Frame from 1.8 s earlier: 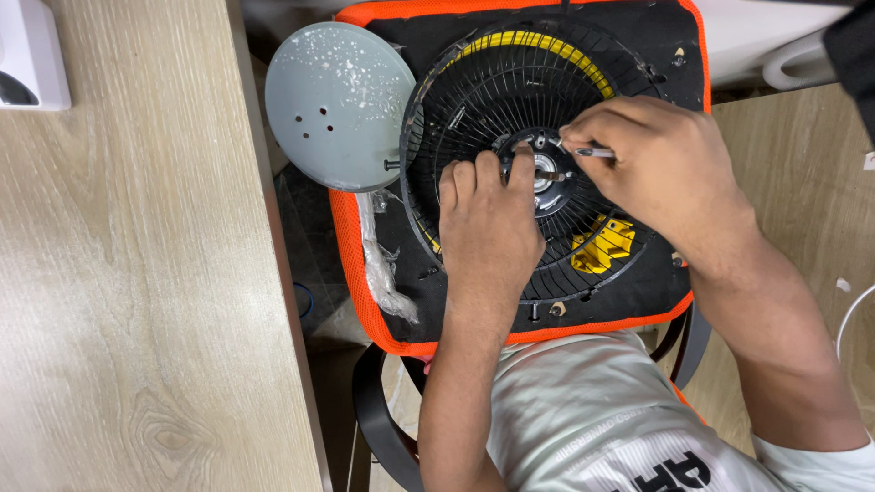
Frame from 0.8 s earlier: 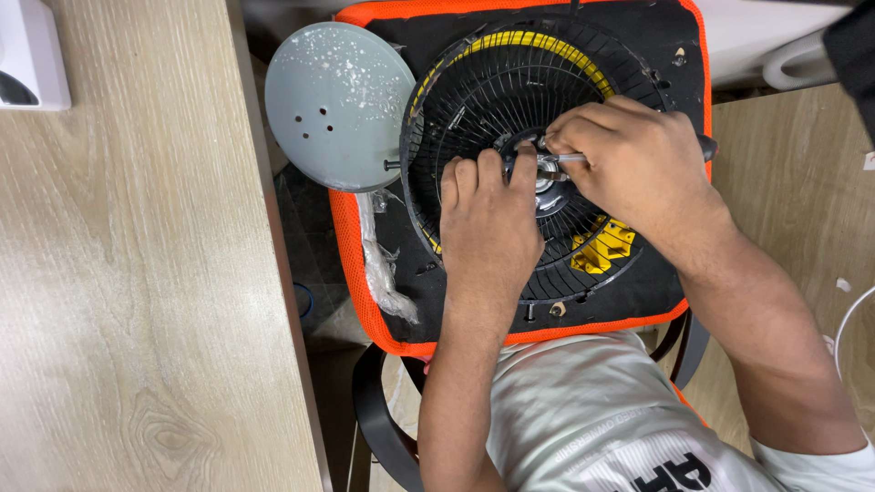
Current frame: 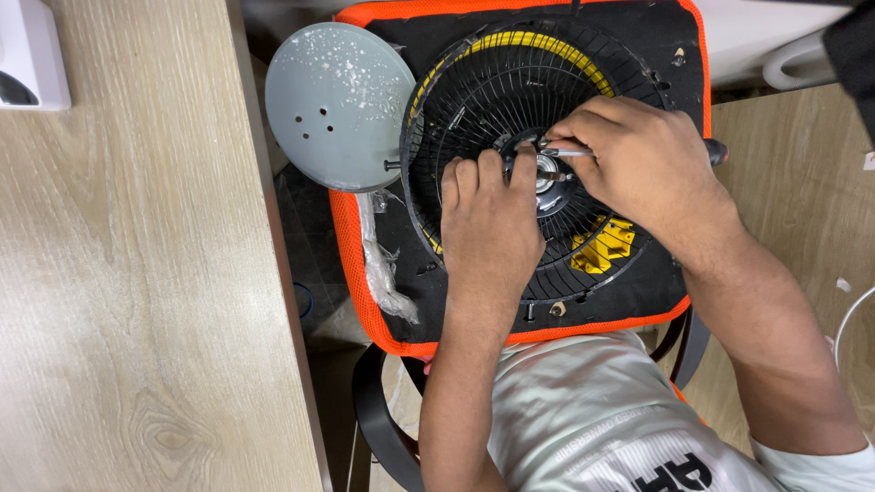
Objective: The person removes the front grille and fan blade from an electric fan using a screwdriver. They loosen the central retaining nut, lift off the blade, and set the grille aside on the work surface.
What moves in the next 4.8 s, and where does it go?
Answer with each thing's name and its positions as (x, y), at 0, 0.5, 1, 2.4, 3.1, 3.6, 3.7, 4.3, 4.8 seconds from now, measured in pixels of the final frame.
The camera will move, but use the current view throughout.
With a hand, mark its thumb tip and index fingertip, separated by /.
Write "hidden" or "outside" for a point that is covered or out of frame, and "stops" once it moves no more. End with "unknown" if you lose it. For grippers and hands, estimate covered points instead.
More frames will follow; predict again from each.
red and black screwdriver: (629, 152) (629, 153) (629, 151) (634, 154) (629, 177) (634, 174) (637, 176) (637, 182) (634, 183)
left hand: (518, 196)/(522, 145) (519, 198)/(522, 145) (519, 197)/(521, 144) (519, 195)/(522, 144) (525, 207)/(527, 147) (512, 205)/(520, 163) (510, 208)/(519, 166) (515, 219)/(538, 183) (527, 204)/(527, 184)
right hand: (559, 148)/(563, 132) (559, 153)/(563, 135) (553, 146)/(568, 135) (567, 159)/(556, 141) (582, 187)/(563, 148) (555, 193)/(540, 154) (556, 194)/(544, 158) stops

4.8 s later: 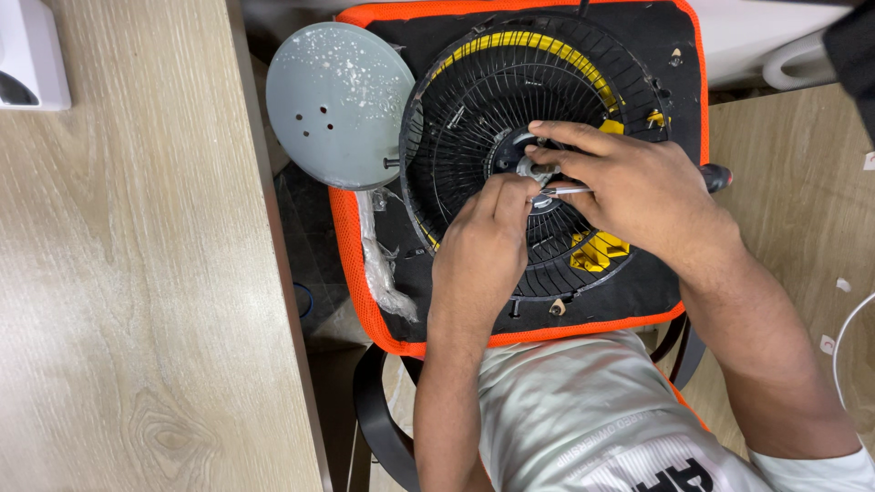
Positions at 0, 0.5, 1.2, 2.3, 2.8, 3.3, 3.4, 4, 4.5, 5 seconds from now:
left hand: (526, 205)/(525, 185) (530, 208)/(538, 156) (534, 202)/(542, 156) (542, 201)/(523, 196) (542, 197)/(520, 191) (533, 194)/(514, 183) (537, 192)/(507, 183) (537, 197)/(515, 188) (537, 198)/(515, 183) (530, 205)/(516, 186)

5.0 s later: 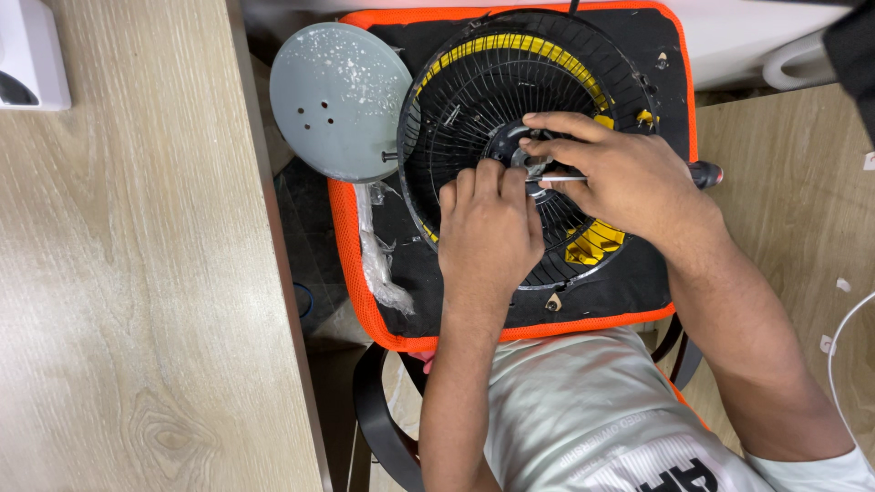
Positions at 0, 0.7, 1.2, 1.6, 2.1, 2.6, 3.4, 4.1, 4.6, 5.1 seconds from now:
red and black screwdriver: (622, 178) (624, 178) (624, 178) (623, 177) (623, 178) (624, 178) (626, 179) (627, 177) (613, 197) (601, 173)
left hand: (528, 201)/(514, 183) (525, 197)/(517, 177) (530, 193)/(516, 187) (514, 205)/(519, 179) (528, 196)/(512, 173) (512, 205)/(515, 173) (534, 195)/(519, 171) (537, 192)/(515, 177) (538, 188)/(507, 146) (514, 194)/(511, 139)
right hand: (554, 184)/(534, 153) (555, 185)/(534, 152) (556, 186)/(534, 153) (550, 186)/(534, 153) (547, 186)/(532, 153) (551, 186)/(532, 153) (550, 188)/(534, 155) (546, 191)/(534, 148) (542, 200)/(551, 146) (579, 175)/(580, 136)

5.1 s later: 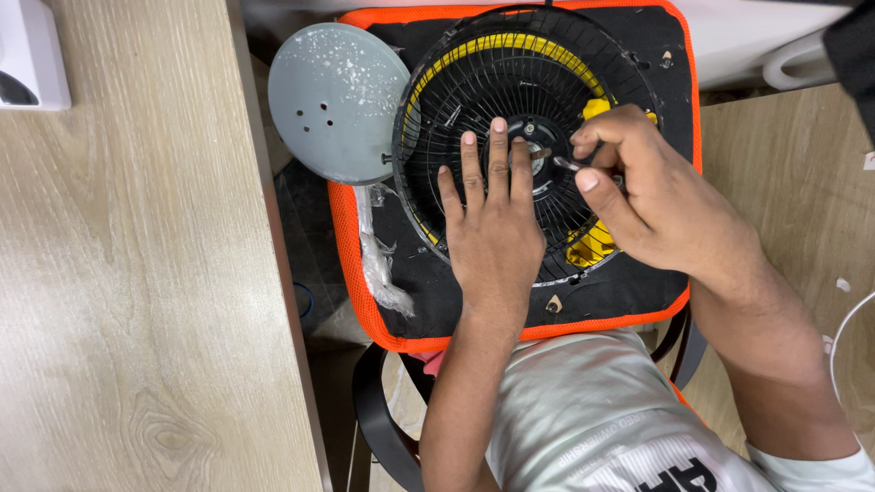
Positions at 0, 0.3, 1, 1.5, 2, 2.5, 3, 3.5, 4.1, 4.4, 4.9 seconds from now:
red and black screwdriver: (604, 174) (613, 178) (570, 157) (672, 103) (632, 180) (642, 158) (634, 167) (631, 163) (625, 188) (614, 176) (610, 163)
left hand: (516, 195)/(514, 140) (516, 196)/(513, 140) (530, 189)/(520, 139) (526, 195)/(522, 134) (527, 192)/(526, 125) stops
right hand: (582, 176)/(583, 137) (608, 134)/(586, 139) (569, 138)/(568, 99) (592, 119)/(592, 119) (547, 198)/(547, 188) (555, 183)/(549, 176) (553, 187)/(552, 180) (551, 188)/(550, 181) (539, 195)/(543, 182) (531, 196)/(549, 180) (544, 191)/(543, 178)

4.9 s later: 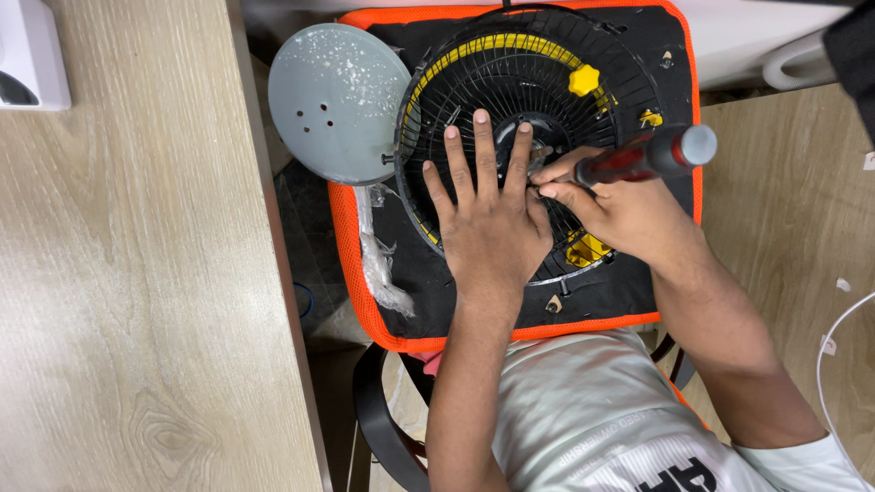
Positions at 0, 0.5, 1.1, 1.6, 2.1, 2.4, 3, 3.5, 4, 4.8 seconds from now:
red and black screwdriver: (611, 165) (623, 162) (625, 170) (603, 159) (600, 179) (615, 179) (615, 168) (604, 171) (599, 169) (610, 168)
left hand: (526, 195)/(522, 124) (527, 194)/(519, 126) (543, 204)/(523, 125) (554, 207)/(519, 128) (568, 204)/(520, 121) stops

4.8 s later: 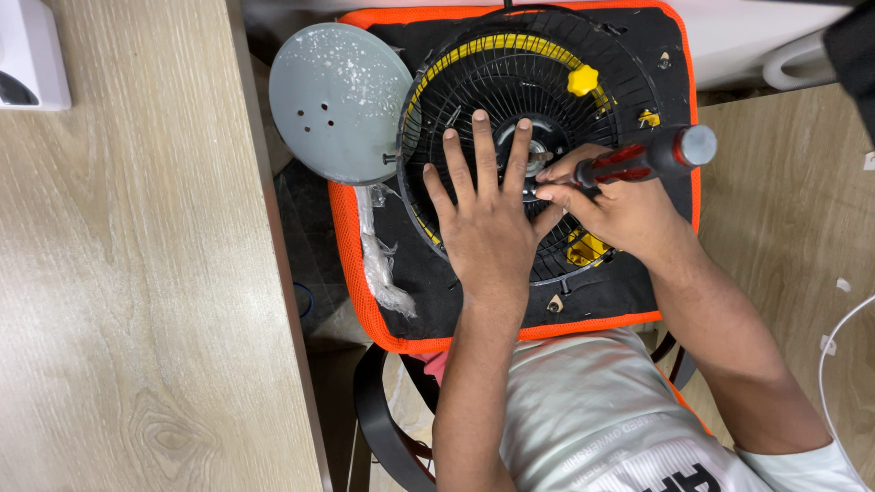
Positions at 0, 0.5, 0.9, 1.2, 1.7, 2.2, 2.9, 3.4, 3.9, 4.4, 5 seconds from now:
red and black screwdriver: (612, 167) (591, 207) (608, 192) (613, 176) (620, 176) (632, 164) (618, 168) (627, 158) (637, 168) (634, 163) (638, 169)

